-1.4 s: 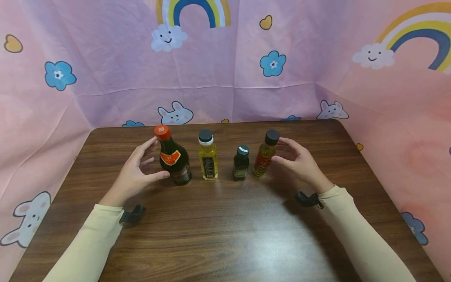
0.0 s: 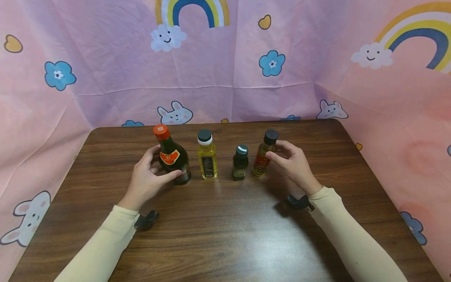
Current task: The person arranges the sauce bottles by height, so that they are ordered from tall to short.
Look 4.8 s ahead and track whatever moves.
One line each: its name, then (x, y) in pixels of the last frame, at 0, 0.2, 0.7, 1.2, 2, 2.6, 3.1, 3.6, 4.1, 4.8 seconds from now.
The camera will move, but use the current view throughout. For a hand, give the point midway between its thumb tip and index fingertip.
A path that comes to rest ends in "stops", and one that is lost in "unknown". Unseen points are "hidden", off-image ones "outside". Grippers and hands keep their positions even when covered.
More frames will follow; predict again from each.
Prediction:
large dark green bottle with red cap: (173, 157) (173, 158) (171, 148) (171, 137) (177, 126) stops
left hand: (165, 158) (165, 157) (163, 149) (164, 137) (169, 126) (169, 127) (167, 128) (166, 127) (158, 132) (179, 147)

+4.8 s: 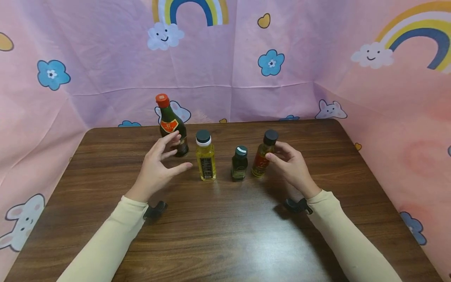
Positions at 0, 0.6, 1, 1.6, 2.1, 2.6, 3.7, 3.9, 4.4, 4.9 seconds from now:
yellow oil bottle with black label: (206, 157) (206, 157) (206, 157) (206, 157) (206, 156) (204, 143) (205, 135) stops
left hand: (177, 148) (192, 154) (195, 156) (195, 155) (195, 153) (193, 140) (194, 132) stops

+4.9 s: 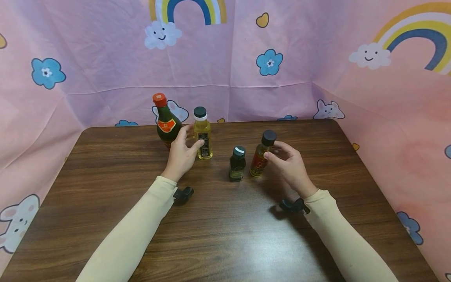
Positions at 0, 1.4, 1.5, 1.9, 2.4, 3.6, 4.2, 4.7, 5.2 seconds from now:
oil bottle with red label and black cap: (262, 155) (271, 140) (269, 138) (259, 132) (247, 132) (241, 135) stops
right hand: (259, 148) (268, 131) (266, 129) (254, 123) (241, 122) (235, 127) (237, 126) (252, 131) (242, 155)

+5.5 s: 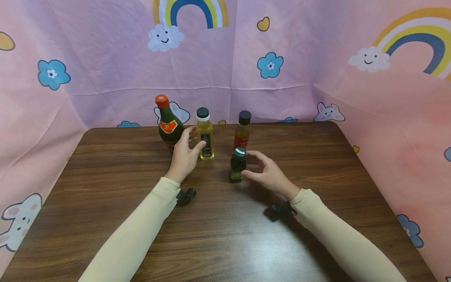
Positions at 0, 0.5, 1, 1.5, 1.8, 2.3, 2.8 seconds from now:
small dark green bottle: (238, 165) (238, 165) (238, 165) (239, 166) (248, 159) (267, 142) (266, 143)
right hand: (235, 163) (233, 164) (233, 164) (234, 164) (243, 158) (263, 139) (263, 139)

